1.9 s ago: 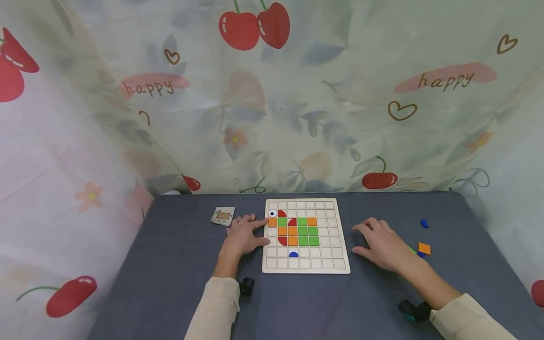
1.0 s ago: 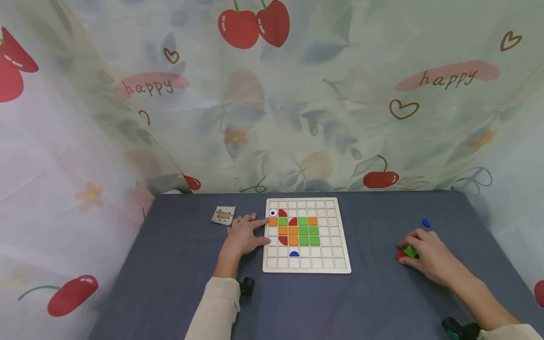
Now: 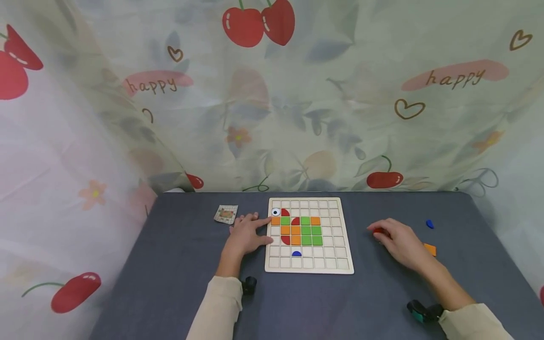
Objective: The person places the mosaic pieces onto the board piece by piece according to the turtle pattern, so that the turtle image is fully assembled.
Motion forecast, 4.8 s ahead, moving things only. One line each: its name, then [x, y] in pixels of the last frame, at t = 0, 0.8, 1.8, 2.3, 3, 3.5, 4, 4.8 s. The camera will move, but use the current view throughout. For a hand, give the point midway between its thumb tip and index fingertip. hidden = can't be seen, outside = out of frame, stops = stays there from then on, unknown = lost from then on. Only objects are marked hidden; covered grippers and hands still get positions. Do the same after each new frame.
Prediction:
red quarter-circle mosaic piece: [372, 230] [337, 219] [324, 221] stops
green square mosaic piece: [414, 252] [414, 252] [414, 252] [414, 252] [414, 252] [414, 252] [415, 252] [392, 235]
right hand: [367, 230] [334, 216] [323, 221] [329, 216] [360, 225] [390, 232] [402, 246] [384, 235]

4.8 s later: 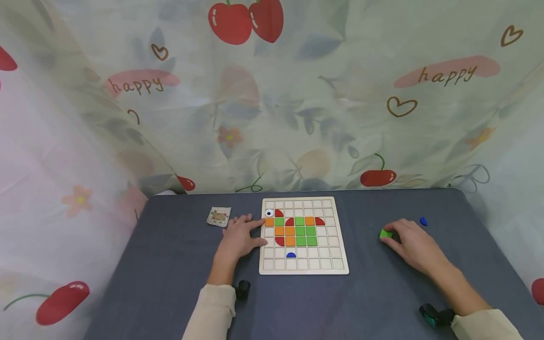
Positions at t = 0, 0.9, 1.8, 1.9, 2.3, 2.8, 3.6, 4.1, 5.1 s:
green square mosaic piece: [386, 234] [330, 230] [321, 230] stops
blue semicircle mosaic piece: [423, 221] [423, 221] [423, 221] [423, 221] [423, 221] [423, 221] [423, 221] [427, 222] [384, 219]
right hand: [378, 234] [325, 229] [318, 230] [318, 229] [334, 219] [370, 215] [408, 213] [420, 220] [378, 218]

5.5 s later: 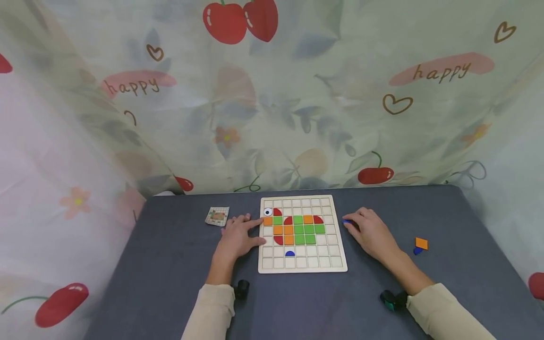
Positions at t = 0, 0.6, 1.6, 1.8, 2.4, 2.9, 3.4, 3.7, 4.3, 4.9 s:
blue semicircle mosaic piece: [347, 221] [330, 225] stops
orange square mosaic piece: [421, 244] [421, 244] [421, 244] [421, 244] [421, 244] [421, 244] [421, 244] [421, 243] [416, 238] [378, 233]
right hand: [342, 221] [326, 225] [331, 220] [335, 219] [363, 221] [390, 229] [408, 235] [413, 239] [406, 236] [371, 232]

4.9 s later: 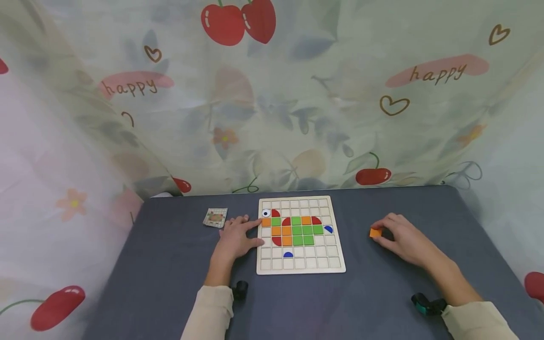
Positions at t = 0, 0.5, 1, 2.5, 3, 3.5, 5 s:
orange square mosaic piece: [376, 233] [337, 236] [320, 238] stops
blue semicircle mosaic piece: [413, 250] [413, 250] [413, 250] [413, 250] [413, 250] hidden [401, 241]
right hand: [369, 232] [333, 236] [317, 238] [327, 231] [353, 231] [385, 233] [397, 240]

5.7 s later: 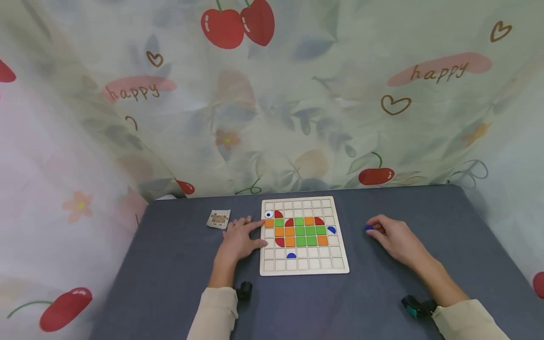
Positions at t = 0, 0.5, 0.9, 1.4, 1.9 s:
blue semicircle mosaic piece: [369, 228] [337, 234] [316, 248] [313, 252] hidden
right hand: [363, 227] [333, 236] [313, 247] [309, 251] unknown

